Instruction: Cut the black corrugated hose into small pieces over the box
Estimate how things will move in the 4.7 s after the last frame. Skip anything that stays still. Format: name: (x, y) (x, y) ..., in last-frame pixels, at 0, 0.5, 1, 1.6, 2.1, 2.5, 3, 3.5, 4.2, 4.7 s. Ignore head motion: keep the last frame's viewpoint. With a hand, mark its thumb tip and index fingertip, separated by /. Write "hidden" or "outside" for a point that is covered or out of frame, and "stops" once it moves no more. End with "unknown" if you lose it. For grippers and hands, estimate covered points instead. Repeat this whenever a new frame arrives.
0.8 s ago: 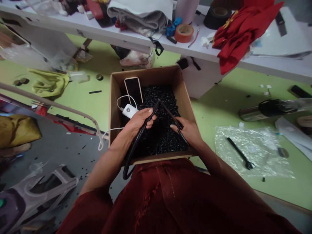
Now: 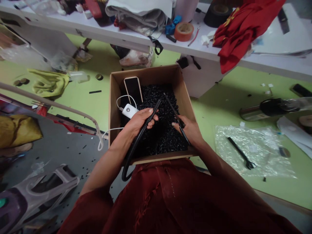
black corrugated hose: (136, 140) (138, 140) (138, 141) (138, 143) (139, 144) (137, 143) (136, 145) stops
black scissors: (177, 119) (174, 124) (174, 126) (174, 123) (174, 125) (177, 119) (175, 123) (174, 123) (174, 123) (177, 120)
left hand: (156, 109)/(157, 112) (158, 111)/(157, 112) (158, 117)/(159, 115) (153, 114)/(156, 116) (155, 115)/(157, 113) (155, 114)/(158, 114) (157, 115)/(161, 115) (159, 117)/(163, 118) (159, 118)/(160, 123) (158, 116)/(161, 114)
right hand: (173, 125)/(173, 120) (171, 127)/(170, 122) (171, 128)/(170, 122) (171, 128)/(170, 123) (171, 128)/(170, 123) (172, 128)/(172, 120) (170, 131)/(168, 123) (169, 129)/(167, 124) (171, 130)/(171, 129) (174, 125)/(173, 126)

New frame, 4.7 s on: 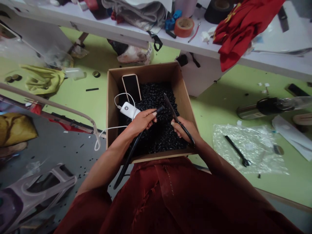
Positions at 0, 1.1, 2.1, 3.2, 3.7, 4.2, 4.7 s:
left hand: (157, 114)/(160, 112) (153, 112)/(157, 106) (151, 111)/(155, 110) (156, 115)/(159, 116) (156, 116)/(160, 116) (154, 115)/(158, 114) (153, 112)/(157, 109)

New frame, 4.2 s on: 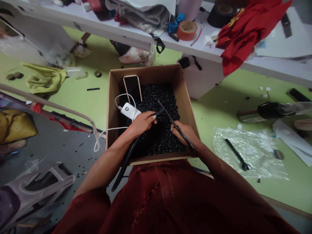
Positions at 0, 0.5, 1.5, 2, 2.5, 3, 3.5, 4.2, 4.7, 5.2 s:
left hand: (155, 117)/(159, 116) (154, 114)/(157, 111) (154, 118)/(157, 113) (154, 119)/(157, 113) (152, 116)/(154, 110) (155, 118)/(157, 113) (157, 119)/(159, 115) (158, 120)/(159, 119) (155, 119)/(155, 122) (154, 118)/(156, 115)
right hand: (173, 129)/(171, 129) (174, 125)/(173, 124) (169, 131)/(168, 129) (170, 128)/(169, 126) (170, 130)/(168, 124) (169, 129)/(166, 124) (168, 129)/(166, 124) (173, 128)/(172, 127) (174, 127)/(172, 128) (168, 133)/(167, 131)

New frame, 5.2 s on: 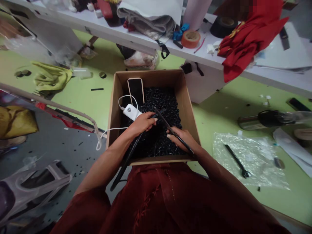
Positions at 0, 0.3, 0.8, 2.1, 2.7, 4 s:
black scissors: (171, 129) (177, 123) (177, 123) (174, 126) (176, 124) (175, 123)
left hand: (156, 120)/(158, 117) (157, 120)/(159, 118) (156, 118)/(157, 115) (159, 121)/(160, 119) (159, 122)/(158, 124) (156, 119)/(155, 121)
right hand: (169, 135)/(168, 133) (173, 130)/(171, 129) (173, 129)/(172, 126) (171, 130)/(170, 128) (176, 131)/(173, 129) (174, 130)/(171, 128)

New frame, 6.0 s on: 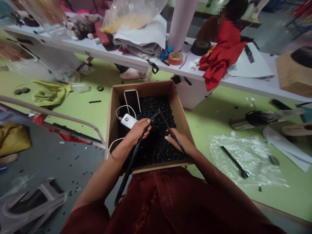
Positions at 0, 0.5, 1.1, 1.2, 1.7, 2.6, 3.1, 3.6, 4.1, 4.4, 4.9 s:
black corrugated hose: (133, 156) (134, 155) (134, 154) (134, 155) (133, 156) (133, 156) (132, 158) (131, 159) (131, 162) (130, 166) (136, 162)
left hand: (151, 120)/(153, 123) (152, 123)/(153, 126) (154, 125)/(155, 128) (154, 125)/(155, 129) (154, 125)/(153, 129) (154, 128)/(153, 131) (154, 129)/(153, 131) (154, 129)/(152, 131) (154, 129)/(151, 132) (155, 130)/(152, 133) (160, 134)/(157, 137)
right hand: (166, 138)/(166, 133) (166, 139)/(165, 134) (166, 139)/(165, 135) (166, 139)/(165, 135) (168, 138)/(167, 137) stops

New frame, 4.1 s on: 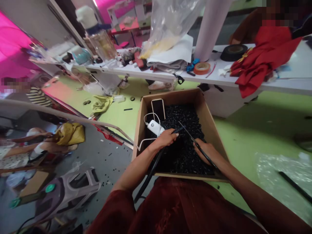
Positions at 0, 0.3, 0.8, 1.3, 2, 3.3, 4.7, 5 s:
black corrugated hose: (155, 162) (154, 166) (159, 163) (159, 163) (161, 159) (160, 153) stops
left hand: (178, 134)/(175, 137) (179, 136)/(176, 138) (184, 140)/(181, 143) (178, 135)/(179, 134) (180, 137)/(180, 133) (176, 126)/(175, 126) (179, 131)/(179, 124) unknown
right hand: (194, 146)/(192, 146) (196, 148)/(194, 147) (195, 146)/(194, 145) (192, 150)/(190, 149) (196, 142)/(195, 143) (190, 144)/(193, 135) (189, 146)/(189, 138) (190, 145)/(189, 140)

